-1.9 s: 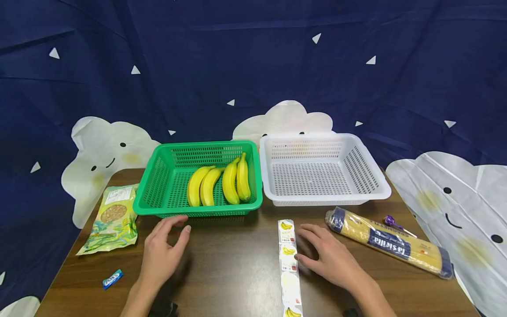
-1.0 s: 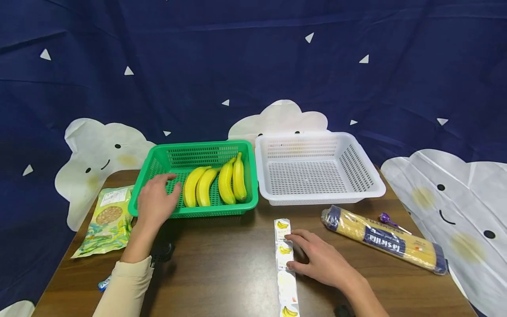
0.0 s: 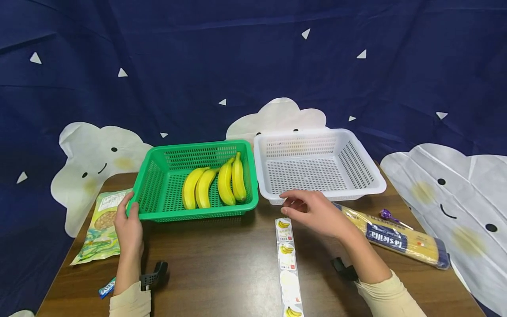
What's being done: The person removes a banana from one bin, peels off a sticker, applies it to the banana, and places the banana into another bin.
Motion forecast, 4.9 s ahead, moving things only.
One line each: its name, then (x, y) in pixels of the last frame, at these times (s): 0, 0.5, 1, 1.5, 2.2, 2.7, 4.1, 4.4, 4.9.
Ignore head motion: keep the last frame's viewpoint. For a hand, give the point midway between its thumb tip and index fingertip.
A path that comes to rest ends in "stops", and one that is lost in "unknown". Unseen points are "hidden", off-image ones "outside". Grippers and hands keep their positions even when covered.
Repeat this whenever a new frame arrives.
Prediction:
yellow banana: (238, 179) (238, 179) (238, 179) (238, 179) (235, 184) (231, 174) (227, 172) (229, 190) (248, 226)
right hand: (289, 204) (268, 177) (243, 165) (241, 164) (238, 182) (235, 170) (236, 163) (239, 180) (258, 213)

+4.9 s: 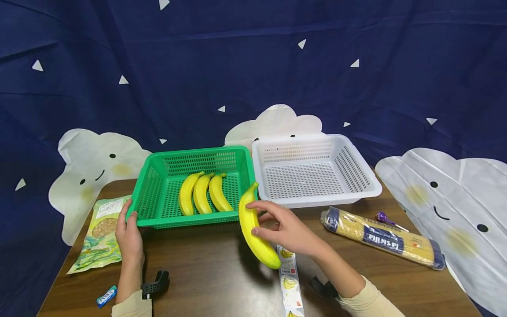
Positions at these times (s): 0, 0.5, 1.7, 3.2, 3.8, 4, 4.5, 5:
yellow banana: (250, 230) (258, 264) (256, 276) stops
left hand: (146, 202) (145, 202) (164, 202) (266, 246) (266, 246) (266, 246) (267, 244) (264, 240)
right hand: (259, 217) (266, 246) (279, 243) (294, 231) (295, 229) (295, 229) (294, 226) (297, 229)

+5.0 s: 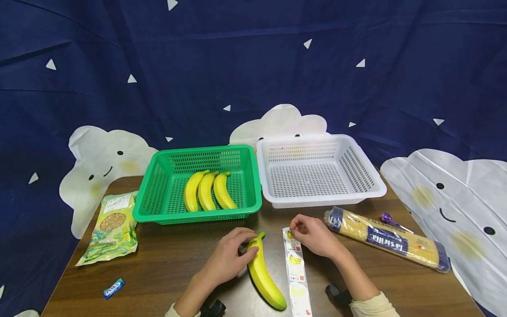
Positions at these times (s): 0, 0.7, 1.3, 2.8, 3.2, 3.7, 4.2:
banana label sticker: (292, 240) (292, 240) (294, 241) (285, 233) (272, 248) (264, 257) (262, 261)
right hand: (300, 228) (301, 230) (301, 228) (295, 224) (283, 231) (277, 237) (276, 247)

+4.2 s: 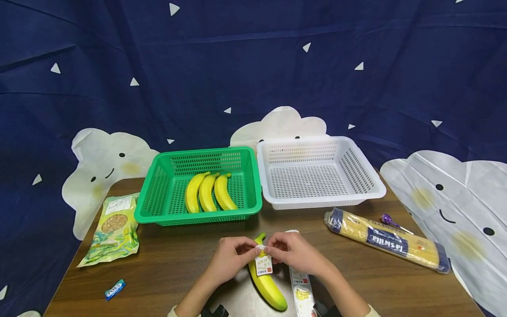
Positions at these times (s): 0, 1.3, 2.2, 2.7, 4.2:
banana label sticker: (263, 262) (258, 274) (258, 275) (260, 277) (271, 273)
left hand: (270, 246) (262, 259) (267, 257) (269, 260) (279, 200)
right hand: (277, 248) (271, 261) (271, 268) (273, 271) (282, 266)

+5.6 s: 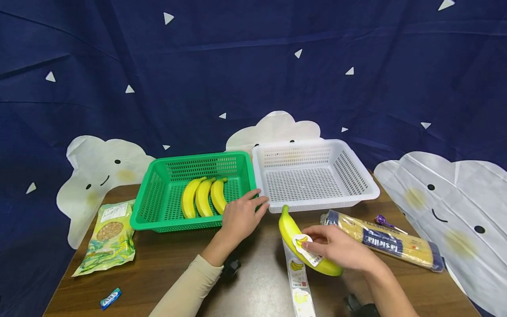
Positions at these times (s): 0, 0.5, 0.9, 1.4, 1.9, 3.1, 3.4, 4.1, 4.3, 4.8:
yellow banana: (299, 248) (296, 199) (293, 180) (285, 181) (281, 182) (269, 186) stops
banana label sticker: (307, 250) (305, 201) (300, 179) (285, 177) (280, 177) (271, 183) stops
right hand: (308, 237) (308, 192) (303, 172) (290, 168) (288, 175) (279, 180) (279, 177) (280, 177) (281, 181) (280, 169)

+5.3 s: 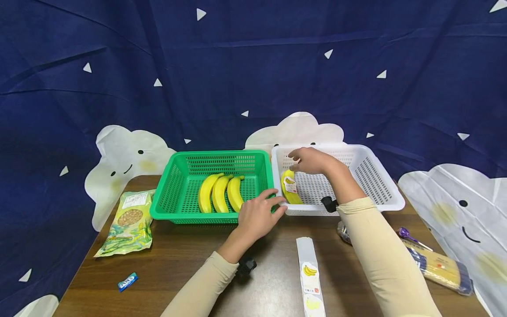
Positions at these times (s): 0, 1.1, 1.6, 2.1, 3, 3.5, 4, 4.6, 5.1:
left hand: (295, 202) (295, 202) (292, 204) (283, 206) (242, 189) (192, 195) (171, 200) stops
right hand: (298, 164) (296, 195) (293, 191) (289, 192) (288, 191) (289, 191) (289, 191) (290, 188) (271, 171)

